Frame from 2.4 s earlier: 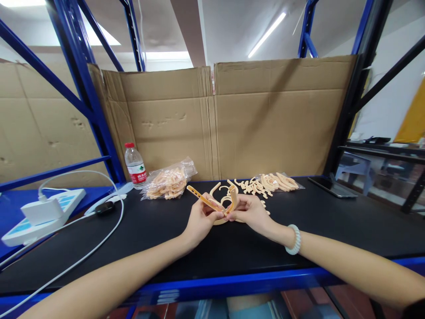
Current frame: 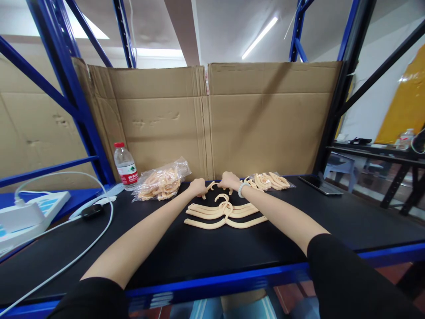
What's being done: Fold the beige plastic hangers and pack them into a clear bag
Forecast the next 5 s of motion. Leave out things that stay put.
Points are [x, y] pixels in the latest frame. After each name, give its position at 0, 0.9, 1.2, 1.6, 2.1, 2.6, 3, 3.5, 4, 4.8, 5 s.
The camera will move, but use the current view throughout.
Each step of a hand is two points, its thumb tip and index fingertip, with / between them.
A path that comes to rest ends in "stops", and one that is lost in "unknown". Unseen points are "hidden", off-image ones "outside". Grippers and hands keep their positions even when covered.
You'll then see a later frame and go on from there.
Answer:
beige plastic folding hanger: [207, 188] [213, 201] [214, 204] [216, 207] [214, 203] [214, 203] [214, 204] [213, 203] [209, 199] [205, 203] [205, 202]
left hand: [206, 193]/[207, 192] [216, 204]/[209, 203] [218, 208]/[209, 207] [218, 210]/[209, 211] [217, 206]/[212, 205] [218, 206]/[210, 206] [219, 209]/[214, 207] [218, 205]/[209, 202] [212, 198]/[203, 196] [214, 204]/[212, 199] [213, 201]/[210, 198]
right hand: [220, 187]/[222, 185] [228, 200]/[229, 202] [227, 204]/[228, 205] [224, 207]/[227, 205] [229, 203]/[229, 204] [229, 205]/[229, 205] [226, 206]/[229, 206] [226, 203]/[230, 203] [234, 187]/[233, 188] [228, 189]/[232, 188] [229, 189]/[232, 187]

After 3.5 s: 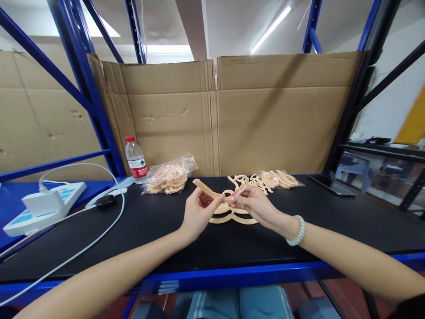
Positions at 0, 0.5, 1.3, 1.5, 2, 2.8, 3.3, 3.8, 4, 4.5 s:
beige plastic folding hanger: [220, 197] [216, 193] [212, 197] [211, 196] [216, 200] [222, 205] [223, 205] [224, 199] [223, 195] [234, 217]
beige plastic hanger arm: hidden hidden [233, 180] [231, 178] [256, 173] [240, 184] [238, 185] [244, 183] [250, 188] [255, 220]
left hand: [225, 199]/[216, 196] [219, 192]/[210, 190] [220, 198]/[219, 194] [220, 195]/[217, 192] [226, 200]/[224, 197] [227, 209]/[225, 205] [228, 210]/[225, 206] [226, 201]/[222, 200] [219, 194]/[215, 194] [208, 219]/[207, 213]
right hand: [234, 197]/[237, 198] [241, 181]/[240, 183] [235, 185]/[239, 184] [235, 185]/[238, 183] [243, 184]/[244, 180] [233, 201]/[230, 199] [232, 201]/[229, 198] [230, 199]/[232, 195] [247, 192]/[249, 188] [263, 222]/[264, 216]

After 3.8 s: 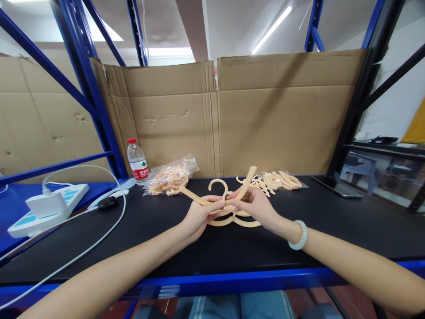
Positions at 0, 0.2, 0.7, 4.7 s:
beige plastic folding hanger: [234, 220] [234, 220] [234, 220] [231, 202]
beige plastic folding hanger: [224, 201] [224, 196] [235, 219] [232, 207]
beige plastic folding hanger: [233, 211] [233, 211] [233, 211] [232, 197]
beige plastic folding hanger: [234, 206] [234, 206] [234, 206] [231, 195]
beige plastic hanger arm: [245, 184] [251, 189] [257, 222] [251, 208]
left hand: [227, 203]/[223, 201] [220, 196]/[216, 195] [209, 221]/[207, 215] [222, 207]/[221, 203]
right hand: [231, 200]/[233, 197] [248, 193]/[250, 189] [265, 225]/[266, 219] [262, 182]/[270, 189]

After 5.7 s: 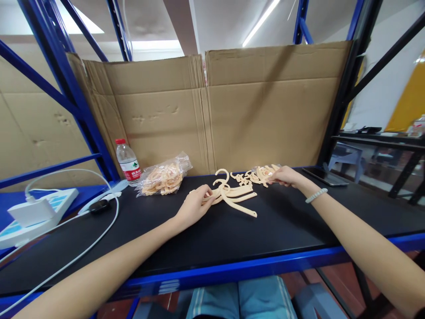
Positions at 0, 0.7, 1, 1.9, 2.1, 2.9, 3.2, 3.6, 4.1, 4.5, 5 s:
beige plastic folding hanger: [226, 196] [226, 196] [226, 196] [226, 196] [226, 196] [226, 196] [222, 193] [222, 188] [223, 189] [223, 188] [219, 185]
beige plastic folding hanger: [222, 196] [215, 189] [214, 190] [213, 190] [211, 187] [225, 220] stops
beige plastic hanger arm: [240, 208] [237, 197] [235, 192] [234, 193] [232, 193] [249, 223] stops
small beige hooked hanger extension: [266, 178] [254, 169] [257, 176] [256, 180] [255, 180] [278, 210] stops
small beige hooked hanger extension: hidden hidden hidden hidden hidden hidden hidden hidden hidden [266, 171] [259, 161]
left hand: [213, 197]/[211, 199] [211, 197]/[212, 193] [211, 197]/[211, 195] [210, 198]/[211, 195] [210, 194]/[208, 190] [213, 202]/[213, 203] [212, 195]/[214, 188] [212, 191]/[212, 189] [214, 193]/[212, 192] [215, 190]/[213, 192] [210, 189]/[210, 186]
right hand: [267, 180]/[273, 182] [252, 181]/[256, 182] [251, 183]/[254, 184] [248, 193]/[254, 188] [250, 182]/[251, 183] [267, 195]/[268, 195] [236, 195]/[234, 192] [258, 176]/[258, 178] [261, 185]/[261, 184] [261, 178]/[267, 175] [255, 177]/[252, 172]

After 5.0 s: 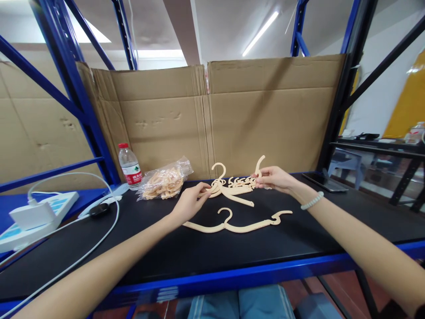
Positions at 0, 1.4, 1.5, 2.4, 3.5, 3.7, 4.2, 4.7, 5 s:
beige plastic folding hanger: [220, 190] [217, 192] [216, 190] [226, 227] [221, 211] stops
beige plastic folding hanger: [226, 190] [226, 190] [226, 190] [226, 190] [226, 190] [222, 192] [222, 193] [216, 180] [210, 173]
small beige hooked hanger extension: [259, 167] [256, 185] [256, 184] [277, 218] [265, 202] stops
small beige hooked hanger extension: hidden hidden hidden hidden hidden hidden [253, 179] [262, 164] [250, 165]
left hand: [211, 194]/[211, 190] [210, 199]/[213, 198] [209, 199]/[212, 197] [213, 236]/[212, 236] [206, 204]/[210, 202] [202, 197]/[207, 194] [206, 197]/[208, 195] [203, 186]/[204, 187] [202, 184]/[202, 180]
right hand: [255, 182]/[253, 178] [250, 194]/[255, 192] [249, 192]/[253, 191] [288, 220]/[283, 215] [267, 183]/[265, 185] [259, 181]/[257, 182] [252, 181]/[250, 182] [265, 156]/[262, 161] [253, 167]/[250, 169]

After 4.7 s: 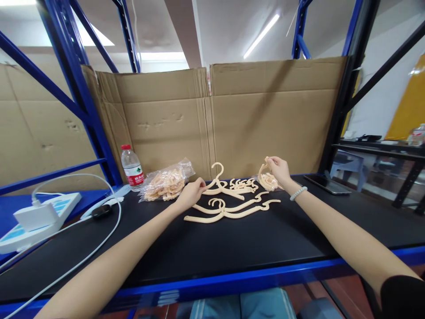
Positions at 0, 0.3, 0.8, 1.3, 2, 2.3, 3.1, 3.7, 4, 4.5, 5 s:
beige plastic folding hanger: [218, 182] [212, 175] [216, 180] [215, 181] [218, 184] [215, 181] [218, 186] [226, 215] stops
small beige hooked hanger extension: [264, 166] [252, 167] [261, 166] [260, 169] [259, 172] [262, 172] [272, 192] [282, 215] [280, 213] [279, 215] [274, 207]
left hand: [205, 188]/[205, 189] [204, 186]/[204, 182] [207, 190]/[209, 189] [206, 191]/[209, 190] [207, 193]/[210, 193] [207, 194]/[211, 193] [211, 197]/[210, 196] [213, 219]/[213, 222] [210, 221]/[212, 218] [208, 229]/[210, 223] [202, 221]/[205, 219]
right hand: [266, 158]/[264, 163] [254, 169]/[252, 171] [251, 179]/[252, 180] [250, 180]/[255, 183] [248, 184]/[253, 185] [248, 182]/[254, 183] [264, 177]/[262, 174] [259, 223]/[261, 219] [257, 219]/[258, 214] [261, 202]/[263, 199] [267, 209]/[269, 207]

